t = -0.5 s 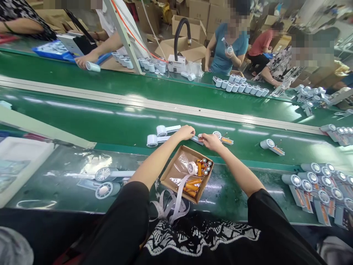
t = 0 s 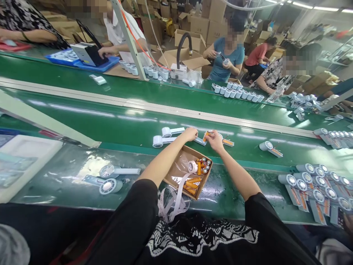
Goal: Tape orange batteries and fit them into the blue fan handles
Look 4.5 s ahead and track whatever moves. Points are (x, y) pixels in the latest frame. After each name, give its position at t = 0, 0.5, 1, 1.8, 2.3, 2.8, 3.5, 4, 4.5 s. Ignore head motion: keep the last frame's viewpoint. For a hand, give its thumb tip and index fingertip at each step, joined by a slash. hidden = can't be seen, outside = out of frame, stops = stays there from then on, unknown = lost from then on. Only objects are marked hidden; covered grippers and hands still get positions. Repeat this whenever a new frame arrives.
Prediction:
white tape roll: (192, 166) (192, 166) (193, 168) (180, 179) (155, 173) (165, 193) (178, 196) (175, 196) (173, 187)
pale blue hand fan: (197, 139) (198, 139) (205, 150) stops
orange battery: (204, 139) (207, 145) (210, 152) stops
left hand: (199, 138)/(196, 137) (203, 133)/(202, 132) (188, 169)/(193, 165) (175, 182)/(174, 176) (153, 178)/(150, 169) (155, 196)/(157, 178) (184, 183)/(187, 182) (186, 190)/(181, 201) (169, 180)/(177, 174)

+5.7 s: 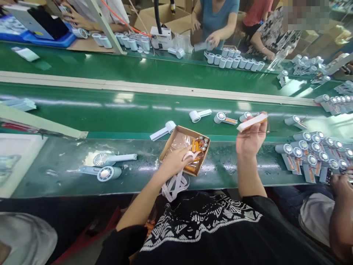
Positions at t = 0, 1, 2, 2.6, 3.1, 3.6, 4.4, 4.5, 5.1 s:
white tape roll: (189, 156) (180, 140) hidden (176, 146) (170, 155) (141, 169) (169, 167) stops
pale blue hand fan: (199, 115) (208, 119) (209, 120) (212, 117) (218, 122) stops
orange battery: (254, 124) (236, 122) hidden hidden (224, 126) stops
left hand: (193, 159)/(193, 150) (198, 122)/(200, 121) (211, 117)/(210, 118) (186, 145)/(182, 145) (170, 168)/(168, 163) (126, 175)/(137, 175) (163, 162)/(167, 168) (163, 163)/(167, 169) (164, 165)/(171, 168)
right hand: (249, 124)/(251, 115) (225, 130)/(230, 124) (209, 125)/(211, 123) (212, 124)/(213, 125) (186, 168)/(182, 165) (192, 176)/(187, 170) (192, 159)/(190, 160) (190, 161)/(187, 161) (185, 161)/(179, 157)

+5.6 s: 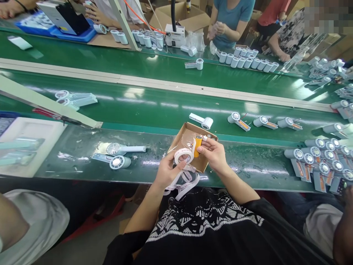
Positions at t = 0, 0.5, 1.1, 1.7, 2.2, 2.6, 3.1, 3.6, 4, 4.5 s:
white tape roll: (184, 157) (197, 155) (190, 140) (190, 140) (190, 140) (189, 140) (188, 140) (180, 147) (168, 158) (155, 174)
pale blue hand fan: (202, 121) (202, 121) (220, 116) (227, 119) (228, 120) (223, 120) (226, 120) (234, 122) stops
orange battery: (198, 146) (253, 119) (262, 133) (268, 132) (239, 119) (239, 120) (240, 122) (240, 125) stops
orange battery: hidden hidden hidden hidden hidden hidden hidden hidden (180, 153) (191, 142)
left hand: (188, 162)/(184, 160) (199, 158)/(196, 148) (219, 122)/(213, 120) (215, 129)/(216, 126) (219, 122)/(219, 123) (224, 119)/(223, 119) (184, 144)/(188, 143) (182, 154)/(182, 154) (170, 159)/(171, 163) (159, 179)/(161, 182)
right hand: (195, 149)/(197, 137) (247, 122)/(251, 116) (251, 137)/(257, 133) (257, 137)/(262, 132) (232, 123)/(230, 118) (225, 127)/(222, 124) (226, 124)/(224, 124) (186, 159)/(188, 157) (183, 161)/(185, 164) (186, 145)/(184, 141)

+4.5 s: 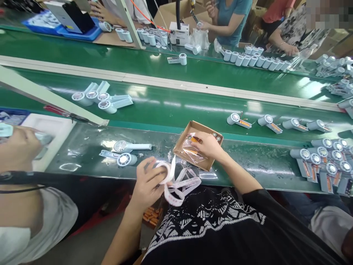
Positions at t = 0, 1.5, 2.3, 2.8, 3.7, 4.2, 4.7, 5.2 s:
white tape roll: (162, 172) (193, 150) (194, 154) (194, 154) (194, 154) (194, 153) (195, 153) (173, 150)
pale blue hand fan: (114, 104) (114, 104) (132, 98) (197, 109) (201, 112) (203, 112) (217, 112) (217, 112)
orange battery: (196, 141) (210, 144) (259, 138) (226, 119) hidden hidden (223, 115) (223, 115)
left hand: (166, 176)/(168, 179) (197, 157)/(200, 151) (140, 95)/(138, 103) (194, 114)/(194, 116) (204, 110)/(201, 108) (196, 152)/(193, 149) (197, 155)/(194, 152) (168, 148)/(172, 149)
right hand: (191, 144)/(189, 140) (204, 146)/(207, 140) (254, 140)/(265, 135) (225, 121)/(228, 116) (205, 117)/(204, 116) (207, 117)/(206, 117) (205, 163)/(198, 151) (209, 173)/(208, 175)

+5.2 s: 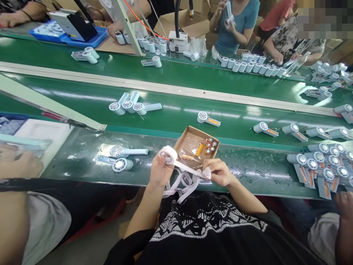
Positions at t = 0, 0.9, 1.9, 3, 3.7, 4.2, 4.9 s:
white tape roll: (168, 155) (175, 168) (189, 164) (196, 148) stops
pale blue hand fan: (145, 107) (145, 107) (145, 107) (176, 111) (189, 117) (190, 113) (196, 117)
orange battery: (199, 149) (197, 154) (198, 150) (227, 132) (195, 115) hidden hidden
left hand: (163, 154)/(167, 155) (176, 164)/(176, 165) (194, 162)/(190, 155) (172, 116)/(175, 117) (189, 115)/(189, 115) (194, 113)/(191, 113) (194, 143)/(194, 143)
right hand: (204, 180)/(203, 181) (197, 158)/(192, 152) (196, 153)/(201, 141) (225, 134)/(229, 127) (195, 119)/(193, 114) (191, 121)/(191, 119) (199, 122)/(198, 121)

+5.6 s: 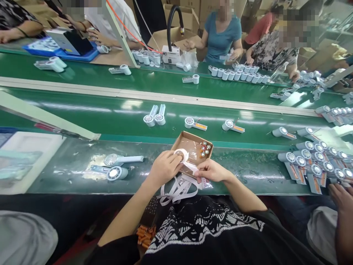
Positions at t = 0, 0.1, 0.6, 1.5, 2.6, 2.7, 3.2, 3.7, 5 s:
white tape roll: (181, 156) (177, 159) (135, 177) (170, 169) (183, 176) (184, 176) (190, 162) stops
pale blue hand fan: (160, 116) (160, 116) (160, 116) (160, 116) (160, 116) (160, 116) (160, 116) (160, 116) (205, 123)
orange battery: (182, 160) (182, 160) (182, 160) (192, 159) (190, 167) (190, 168) (201, 150) (228, 135) (209, 128)
left hand: (183, 161)/(184, 160) (176, 164)/(179, 163) (146, 179)/(145, 181) (172, 176)/(174, 175) (183, 180)/(185, 178) (185, 180)/(187, 179) (192, 166)/(193, 163) (189, 147)/(188, 148) (201, 132)/(201, 131)
right hand: (191, 175)/(197, 182) (191, 187)/(195, 193) (188, 161)/(189, 160) (203, 159)/(201, 159) (186, 174)/(199, 171) (186, 175)/(201, 172) (197, 151)/(199, 145) (227, 134)/(233, 127) (210, 132)/(209, 129)

